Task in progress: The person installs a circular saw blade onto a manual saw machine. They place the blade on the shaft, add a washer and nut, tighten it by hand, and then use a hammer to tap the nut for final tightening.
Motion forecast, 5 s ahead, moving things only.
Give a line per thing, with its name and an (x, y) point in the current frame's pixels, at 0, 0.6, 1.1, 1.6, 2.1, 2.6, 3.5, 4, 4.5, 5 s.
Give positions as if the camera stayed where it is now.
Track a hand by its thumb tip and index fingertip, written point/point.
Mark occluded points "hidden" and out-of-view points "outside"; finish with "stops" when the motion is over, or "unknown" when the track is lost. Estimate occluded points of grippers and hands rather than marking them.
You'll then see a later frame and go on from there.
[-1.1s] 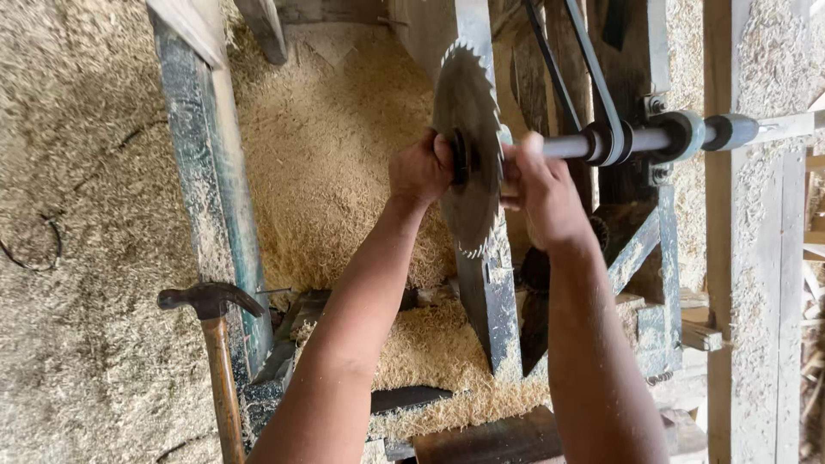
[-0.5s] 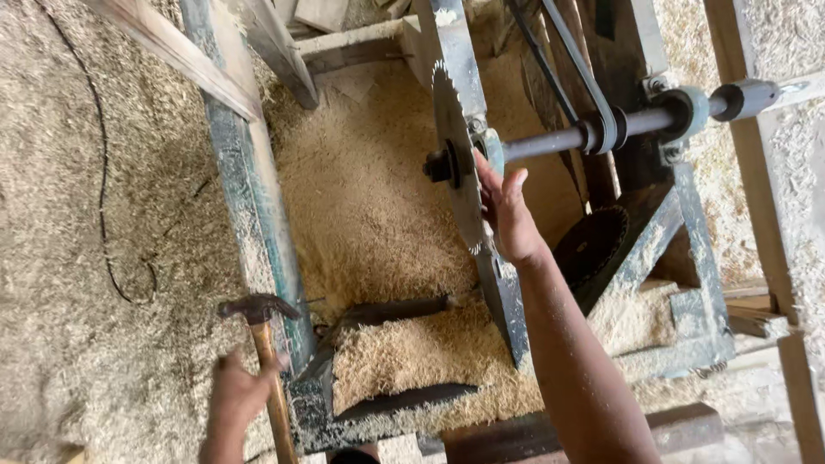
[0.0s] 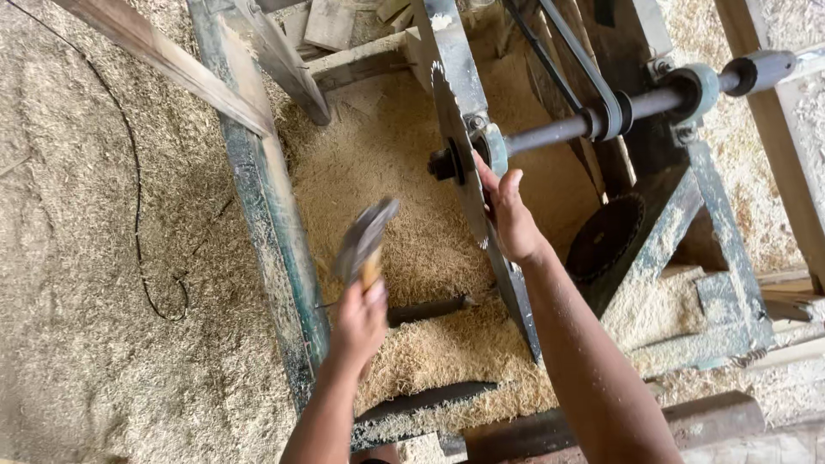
claw hammer with wooden handle: (369, 268) (400, 187) (391, 215) (411, 200) (405, 183) (386, 175) (411, 198) (382, 172) (365, 157) (400, 205)
left hand: (375, 287)/(377, 276) (415, 190)/(410, 188) (404, 213)/(402, 216) (419, 214)/(418, 212) (415, 209)/(413, 212) (404, 205)/(400, 199) (421, 211)/(419, 218) (402, 216)/(402, 212) (391, 196)/(394, 196) (409, 217)/(409, 225)
right hand: (520, 173)/(468, 149) (515, 172)/(467, 146) (518, 126)/(461, 122) (550, 174)/(496, 163) (536, 228)/(484, 214) (528, 229)/(486, 214) (548, 178)/(495, 166) (531, 221)/(485, 201) (526, 220)/(484, 198) (521, 179)/(478, 157)

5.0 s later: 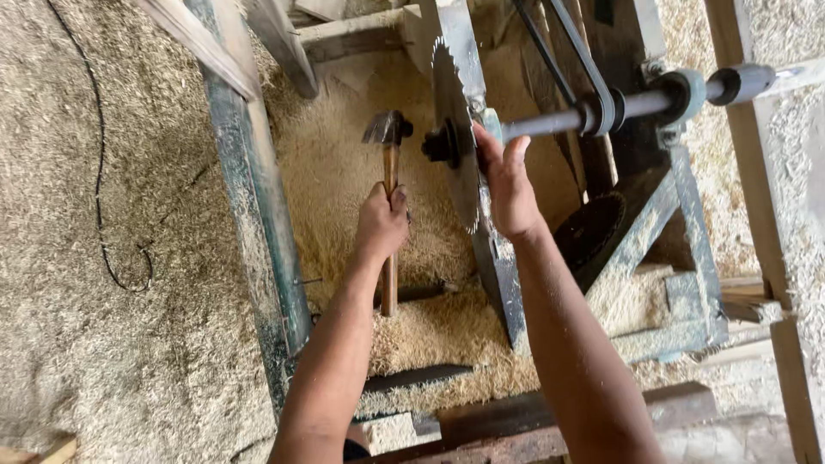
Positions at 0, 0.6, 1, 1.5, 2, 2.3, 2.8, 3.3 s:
claw hammer with wooden handle: (391, 180) (413, 179) (349, 155) (358, 157) (392, 170) (394, 194) (413, 177) (394, 166)
left hand: (398, 194)/(397, 203) (422, 192)/(423, 194) (397, 196)/(399, 194) (405, 180)/(406, 181) (405, 189)/(407, 196) (410, 202)/(411, 216) (421, 186)/(417, 200) (411, 182)/(411, 190)
right hand: (519, 161)/(476, 137) (528, 184)/(476, 158) (530, 217)/(480, 193) (527, 219)/(481, 190) (540, 157)/(483, 134) (533, 208)/(501, 185) (516, 204)/(479, 190) (524, 201)/(480, 190)

